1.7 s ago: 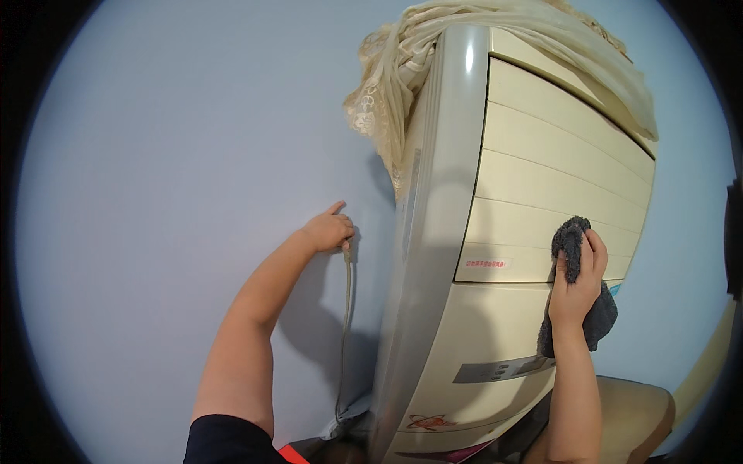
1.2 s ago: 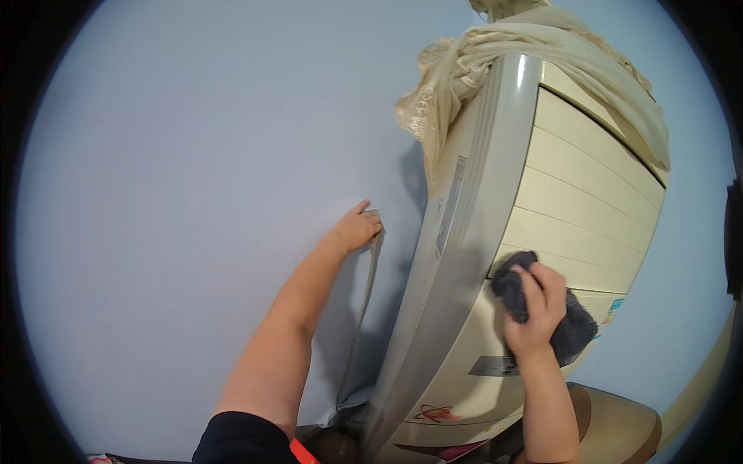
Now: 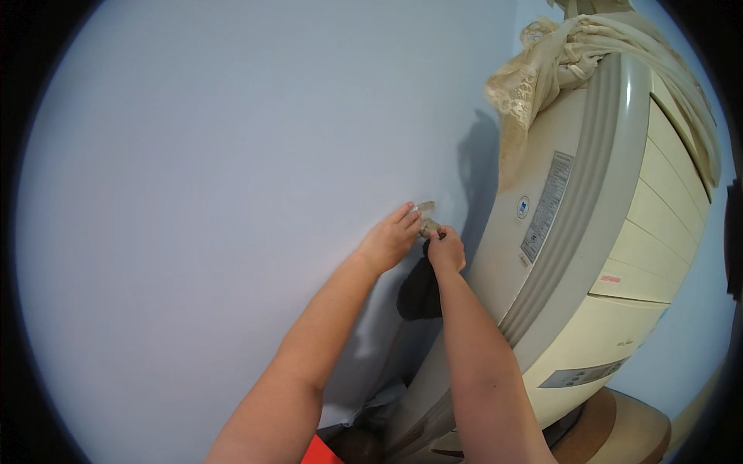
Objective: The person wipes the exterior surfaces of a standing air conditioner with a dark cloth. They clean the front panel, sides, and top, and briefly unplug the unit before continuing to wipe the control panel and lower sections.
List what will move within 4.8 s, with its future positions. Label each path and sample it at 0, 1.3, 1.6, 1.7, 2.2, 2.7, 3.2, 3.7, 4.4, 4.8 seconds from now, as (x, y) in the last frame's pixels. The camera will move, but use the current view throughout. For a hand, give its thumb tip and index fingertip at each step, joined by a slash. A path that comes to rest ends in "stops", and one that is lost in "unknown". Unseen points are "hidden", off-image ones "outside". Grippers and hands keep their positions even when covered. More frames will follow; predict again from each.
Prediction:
dark gray cloth: (419, 287) (408, 377) (399, 406) (398, 418) (360, 452) outside (412, 461) (457, 402) (498, 336) (563, 219)
gray power plug with cord: (428, 227) (405, 323) (393, 350) (381, 366) (301, 444) outside hidden hidden hidden hidden
left hand: (406, 239)/(412, 227) (400, 364)/(411, 348) (392, 381)/(393, 384) (374, 392)/(377, 398) (299, 463)/(297, 462) outside (418, 454)/(410, 427) (450, 410)/(456, 382) (504, 341)/(501, 305) (576, 191)/(570, 150)
right hand: (432, 231)/(436, 229) (414, 328)/(419, 320) (401, 357)/(405, 345) (397, 372)/(401, 362) (365, 412)/(366, 409) (378, 438)/(374, 435) (432, 446)/(442, 424) (551, 328)/(564, 296) (556, 332)/(575, 297) (547, 334)/(567, 300)

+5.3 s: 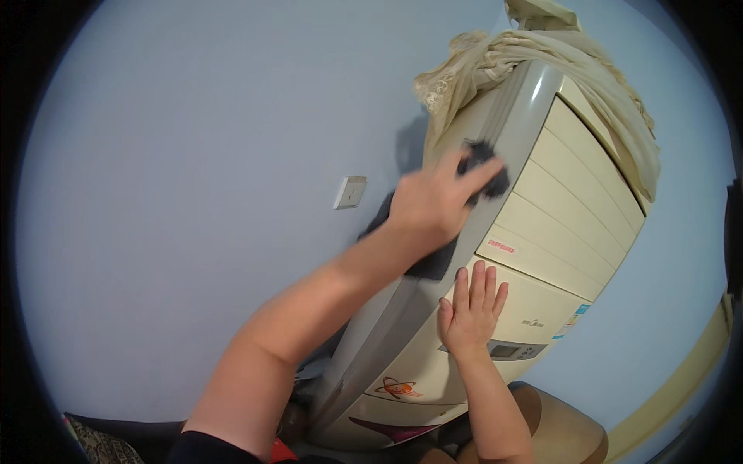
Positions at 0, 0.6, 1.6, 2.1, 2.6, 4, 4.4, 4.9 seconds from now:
dark gray cloth: (453, 209) (433, 219) (465, 195) (458, 202) (390, 317) (396, 261) (381, 289) (378, 294)
left hand: (463, 201)/(495, 168) (446, 207)/(476, 174) (499, 151)/(513, 125) (480, 168)/(511, 138) (398, 313)/(399, 274) (403, 263)/(398, 254) (387, 287)/(384, 276) (384, 294)/(378, 282)
right hand: (444, 298)/(460, 268) (437, 298)/(455, 267) (433, 298)/(452, 268) (476, 287)/(496, 254) (482, 213)/(505, 172) (501, 213)/(522, 172) (507, 212)/(531, 172) (516, 210)/(541, 170)

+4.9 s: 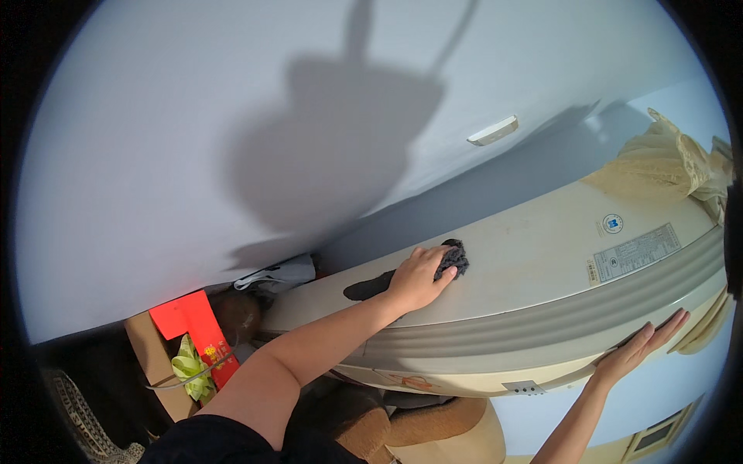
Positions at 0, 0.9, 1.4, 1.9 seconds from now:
dark gray cloth: (443, 263) (438, 240) (551, 244) (515, 213)
left hand: (455, 270)/(448, 246) (459, 230)/(442, 225) (616, 276)/(626, 244) (551, 194)/(536, 187)

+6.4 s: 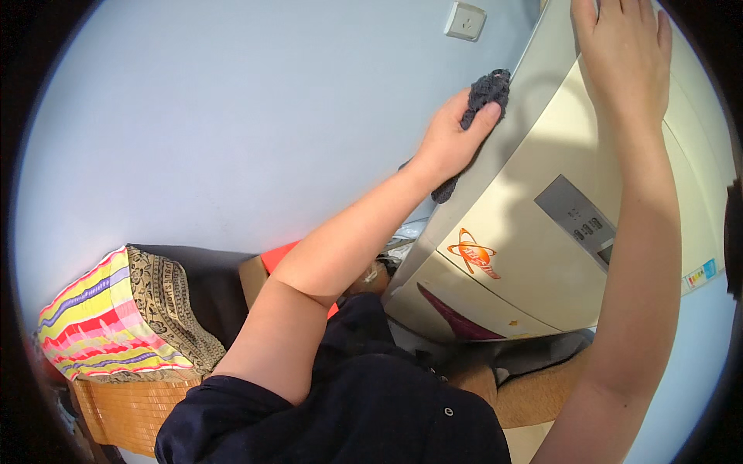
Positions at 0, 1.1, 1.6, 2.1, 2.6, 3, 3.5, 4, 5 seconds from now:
dark gray cloth: (481, 110) (544, 52) outside (551, 13) (534, 43) (525, 63) (516, 78) (511, 85) (511, 63)
left hand: (496, 109)/(493, 98) (546, 74)/(555, 30) outside outside (550, 27)/(552, 10) (546, 77)/(558, 35) (531, 98)/(549, 54) (525, 107)/(548, 61) (537, 48)/(555, 18)

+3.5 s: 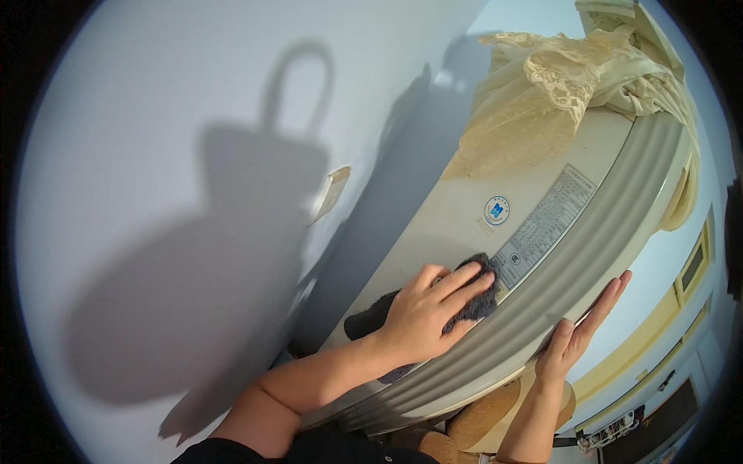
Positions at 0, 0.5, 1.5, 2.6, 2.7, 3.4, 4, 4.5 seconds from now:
dark gray cloth: (447, 307) (451, 325) (422, 271) (415, 278) (416, 278) (377, 310) (394, 306) (385, 298)
left hand: (467, 325)/(490, 282) (469, 344)/(498, 303) (450, 245)/(479, 206) (435, 266)/(467, 226) (435, 266)/(466, 225) (387, 301)/(398, 266) (404, 305)/(431, 266) (398, 291)/(414, 249)

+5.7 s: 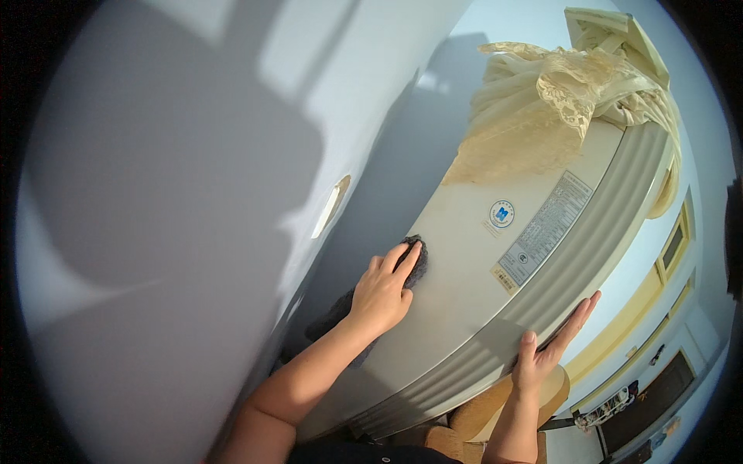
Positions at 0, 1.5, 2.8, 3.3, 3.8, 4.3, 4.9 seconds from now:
dark gray cloth: (383, 292) (381, 301) (378, 309) (430, 259) (465, 259) (485, 253) (453, 267)
left hand: (400, 289)/(416, 246) (403, 290)/(412, 253) (394, 306)/(406, 269) (454, 260)/(478, 219) (515, 240)/(558, 209) (533, 234)/(575, 210) (479, 274)/(517, 241)

